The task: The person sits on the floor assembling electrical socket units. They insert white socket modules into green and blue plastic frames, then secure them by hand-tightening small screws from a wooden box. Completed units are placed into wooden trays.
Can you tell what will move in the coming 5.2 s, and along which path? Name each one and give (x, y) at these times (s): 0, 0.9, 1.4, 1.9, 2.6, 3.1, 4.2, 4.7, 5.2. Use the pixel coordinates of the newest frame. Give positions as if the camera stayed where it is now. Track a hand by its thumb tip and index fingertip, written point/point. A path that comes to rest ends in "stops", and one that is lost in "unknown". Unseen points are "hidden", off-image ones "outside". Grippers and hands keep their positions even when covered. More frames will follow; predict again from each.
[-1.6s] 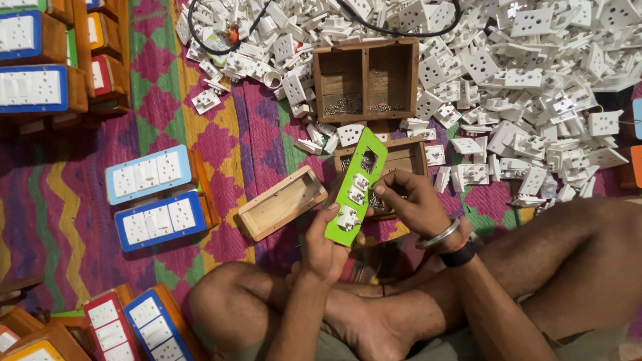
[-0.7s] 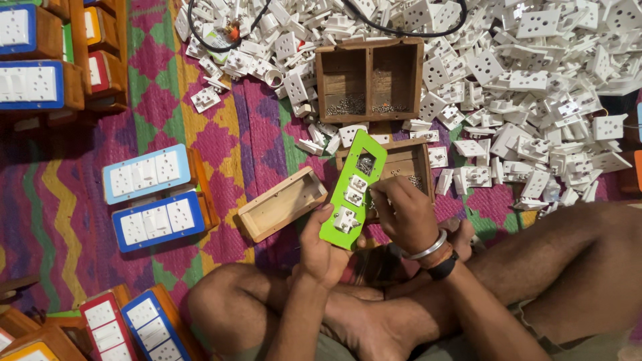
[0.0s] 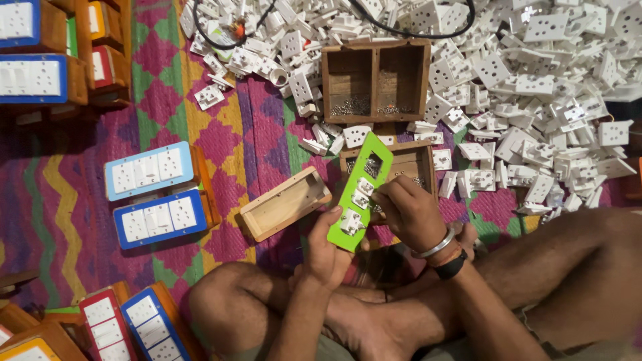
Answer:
green plastic socket frame: (360, 193) (353, 191) (356, 193) (355, 191) (343, 185) (342, 186) (348, 187) stops
left hand: (337, 208)/(359, 203) (326, 205)/(350, 197) (335, 207)/(354, 195) (328, 205)/(353, 197) (313, 201)/(338, 190) (314, 202)/(339, 190) (322, 202)/(345, 191) (329, 206)/(348, 184) (323, 202)/(347, 192)
right hand: (376, 197)/(382, 195) (374, 186)/(384, 191) (371, 189)/(378, 188) (384, 174)/(385, 188) (389, 202)/(365, 185) (402, 199)/(409, 198) (372, 199)/(370, 202) (371, 197)/(368, 202) (367, 201)/(368, 197)

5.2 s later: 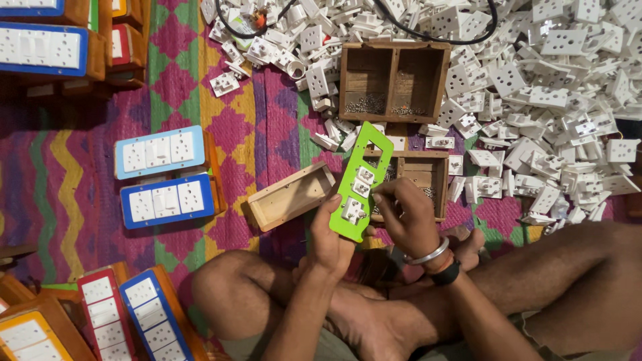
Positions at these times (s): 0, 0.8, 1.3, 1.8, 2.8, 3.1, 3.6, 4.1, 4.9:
green plastic socket frame: (361, 183) (363, 183) (371, 180) (376, 188) (355, 173) (359, 178) (358, 171) (360, 176) (385, 192)
left hand: (334, 196)/(358, 188) (350, 209)/(355, 189) (358, 164)/(373, 151) (346, 156)/(369, 146) (324, 181)/(353, 169) (327, 187)/(356, 174) (329, 184)/(353, 173) (332, 189)/(356, 177) (368, 204)/(383, 177)
right hand: (378, 198)/(380, 194) (377, 211)/(384, 199) (379, 200)/(384, 198) (382, 197)/(384, 201) (398, 199)/(375, 186) (407, 198)/(389, 173) (404, 201)/(382, 191) (421, 202)/(425, 192) (402, 184)/(398, 180)

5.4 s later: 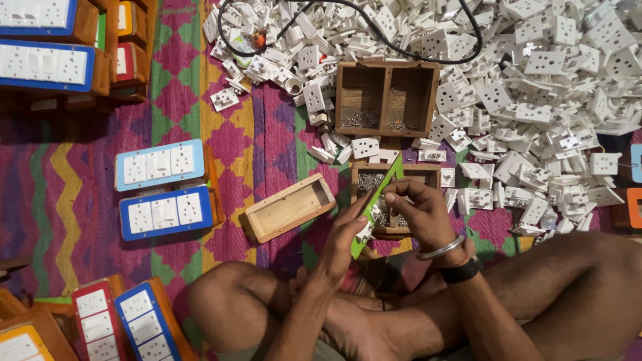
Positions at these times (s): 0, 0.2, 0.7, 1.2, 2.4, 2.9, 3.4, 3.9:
left hand: (361, 217)/(373, 189) (360, 218)/(373, 188) (362, 219)/(374, 190) (369, 221)/(376, 189) (370, 223)/(382, 190) (354, 216)/(364, 192) stops
right hand: (388, 197)/(385, 193) (385, 195)/(387, 191) (391, 185)/(391, 188) (392, 188)/(391, 190) (394, 195)/(406, 187) (416, 209)/(415, 202) (407, 214)/(407, 209) (405, 214)/(411, 214)

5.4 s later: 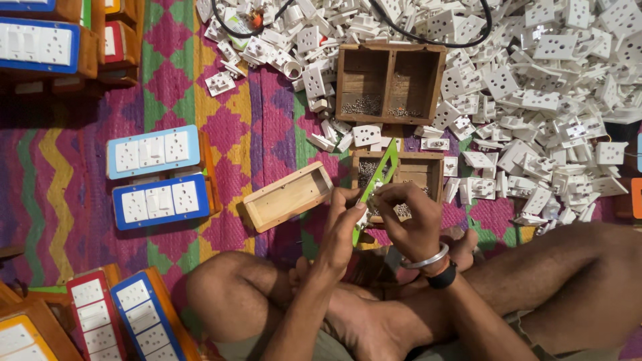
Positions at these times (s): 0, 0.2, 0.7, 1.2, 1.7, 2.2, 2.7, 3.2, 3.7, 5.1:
green plastic socket frame: (375, 191) (376, 190) (376, 188) (376, 183) (376, 184) (377, 184) (378, 181) (382, 189) (387, 183) (379, 183)
white five-pin socket module: (478, 159) (478, 159) (478, 159) (478, 159) (478, 159) (478, 159) (478, 159) (478, 159) (478, 159) (442, 167)
left hand: (361, 206)/(362, 199) (363, 206)/(364, 198) (363, 206)/(363, 198) (365, 207)/(363, 196) (365, 208)/(364, 198) (366, 208)/(364, 198) (368, 204)/(366, 193) (369, 210)/(370, 200) (374, 214)/(371, 200) (377, 210)/(361, 158)
right hand: (378, 200)/(385, 194) (377, 198)/(387, 194) (374, 201)/(386, 193) (376, 198)/(391, 191) (377, 197)/(391, 188) (384, 192)/(394, 181) (385, 188)/(398, 178) (382, 192)/(397, 178) (402, 181)/(409, 174) (450, 179)/(456, 152)

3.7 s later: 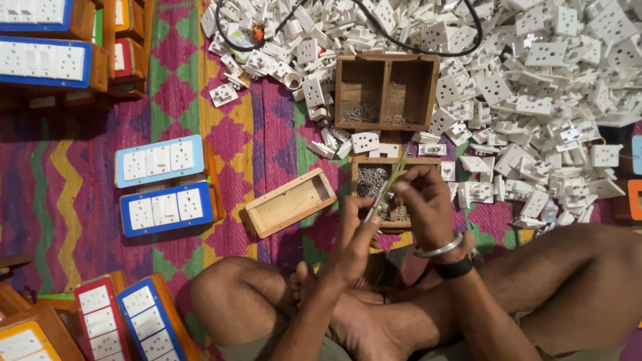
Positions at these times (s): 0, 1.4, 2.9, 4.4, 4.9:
green plastic socket frame: (386, 191) (379, 190) (334, 181) (356, 186) (333, 179)
white five-pin socket module: (475, 164) (441, 175) (344, 163) (369, 173) (343, 161)
left hand: (374, 220)/(371, 207) (377, 217)/(361, 166) (348, 196)/(315, 158) (360, 207)/(335, 164) (341, 197)/(308, 158)
right hand: (401, 189)/(408, 181) (446, 185)/(452, 159) (373, 205)/(370, 197) (381, 183)/(395, 169) (371, 202)/(362, 191)

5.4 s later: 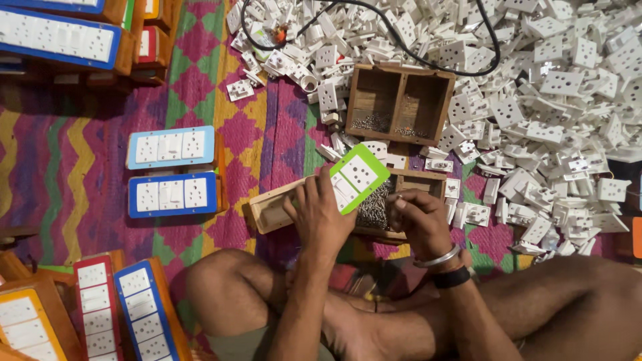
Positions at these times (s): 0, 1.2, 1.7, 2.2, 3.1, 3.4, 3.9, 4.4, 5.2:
green plastic socket frame: (347, 188) (383, 199) (386, 202) (397, 209) (380, 210) (383, 216) (388, 214) (390, 217) (380, 217)
white five-pin socket module: (359, 172) (398, 195) (406, 195) (408, 194) (390, 182) (393, 188) (398, 186) (402, 190) (393, 189)
left hand: (358, 203)/(326, 166) (372, 221)/(368, 174) (385, 217)/(375, 176) (404, 244)/(422, 201) (374, 213)/(372, 177) (380, 215)/(378, 181) (384, 214)/(381, 182) (387, 218)/(387, 186) (364, 209)/(392, 199)
right hand: (398, 204)/(390, 198) (402, 187)/(402, 182) (405, 186)/(421, 169) (421, 181)/(413, 178) (401, 226)/(403, 223) (403, 230)/(407, 223) (405, 226)/(411, 222) (414, 195)/(407, 199) (404, 196)/(406, 196)

